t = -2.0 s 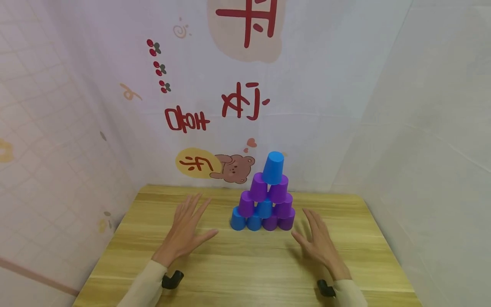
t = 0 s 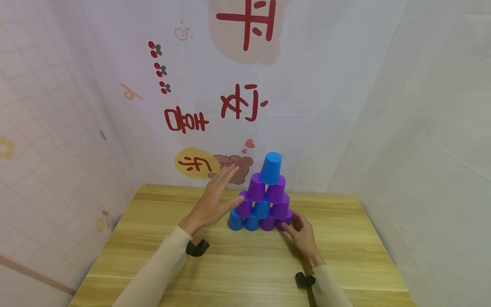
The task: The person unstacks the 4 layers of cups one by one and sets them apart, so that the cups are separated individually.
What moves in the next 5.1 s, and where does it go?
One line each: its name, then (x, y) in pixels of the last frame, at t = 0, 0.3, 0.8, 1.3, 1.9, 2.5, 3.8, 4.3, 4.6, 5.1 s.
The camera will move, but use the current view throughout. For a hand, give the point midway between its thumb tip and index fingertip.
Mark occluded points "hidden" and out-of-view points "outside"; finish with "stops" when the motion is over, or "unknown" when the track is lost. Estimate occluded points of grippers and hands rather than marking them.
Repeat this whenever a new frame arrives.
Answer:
blue plastic cup: (271, 168) (271, 168) (271, 168) (271, 168) (271, 169) (270, 167) (217, 169) (201, 194) (198, 203) (195, 215)
left hand: (241, 182) (248, 175) (261, 166) (270, 160) (277, 160) (275, 158) (217, 163) (202, 187) (199, 198) (195, 210)

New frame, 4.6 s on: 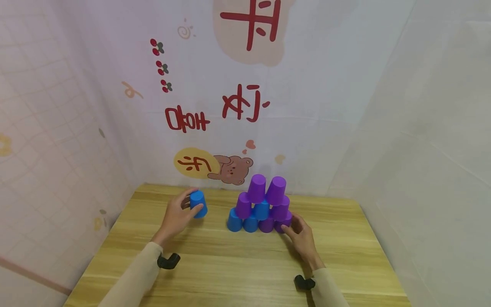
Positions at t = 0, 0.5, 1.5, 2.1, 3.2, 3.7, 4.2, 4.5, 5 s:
blue plastic cup: (198, 204) (195, 215) stops
left hand: (198, 198) (194, 211) (193, 214) (194, 210) (209, 193) (236, 187) (252, 184) (256, 182) (260, 180)

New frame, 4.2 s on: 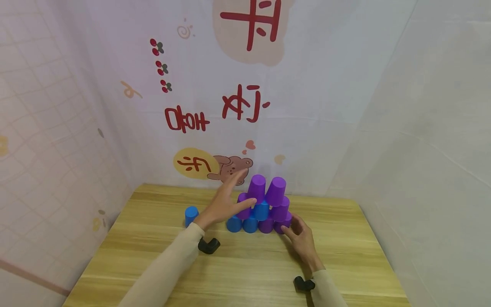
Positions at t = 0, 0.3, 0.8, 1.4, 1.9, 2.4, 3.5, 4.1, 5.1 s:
purple plastic cup: (256, 189) (256, 189) (256, 189) (256, 189) (256, 189) (255, 186) (231, 189) (212, 196) (178, 199)
left hand: (251, 185) (256, 183) (260, 181) (261, 183) (260, 183) (258, 180) (233, 183) (213, 190) (176, 194)

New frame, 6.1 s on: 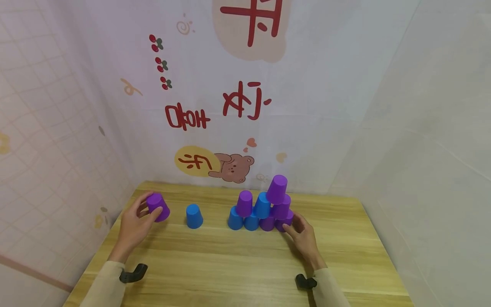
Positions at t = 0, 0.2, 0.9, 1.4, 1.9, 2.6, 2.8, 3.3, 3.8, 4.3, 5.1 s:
purple plastic cup: (158, 207) (158, 210) (169, 216) (177, 216) stops
left hand: (155, 201) (155, 204) (166, 211) (174, 211) (175, 211) (177, 211) (178, 210) (181, 198) (204, 184) (246, 182) unknown

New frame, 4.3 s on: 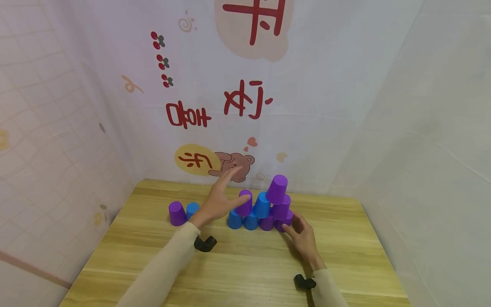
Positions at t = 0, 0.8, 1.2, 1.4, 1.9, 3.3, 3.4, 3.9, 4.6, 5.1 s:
purple plastic cup: (277, 189) (277, 189) (277, 188) (277, 189) (278, 189) (245, 194) (241, 194) (227, 193) (189, 190) (164, 193)

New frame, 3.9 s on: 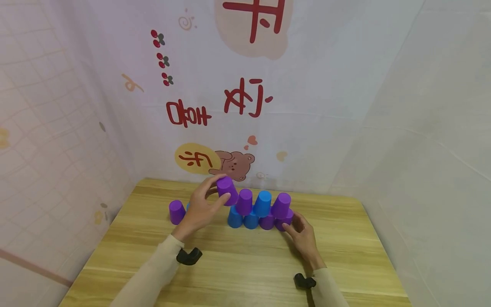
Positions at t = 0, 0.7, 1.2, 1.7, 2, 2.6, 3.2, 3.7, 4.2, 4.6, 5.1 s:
purple plastic cup: (227, 191) (189, 188) (165, 192) (154, 198) (155, 202) (160, 208) stops
left hand: (226, 186) (186, 184) (160, 187) (150, 193) (151, 197) (157, 203) (158, 206) (159, 205) (159, 199) (170, 191) (205, 186)

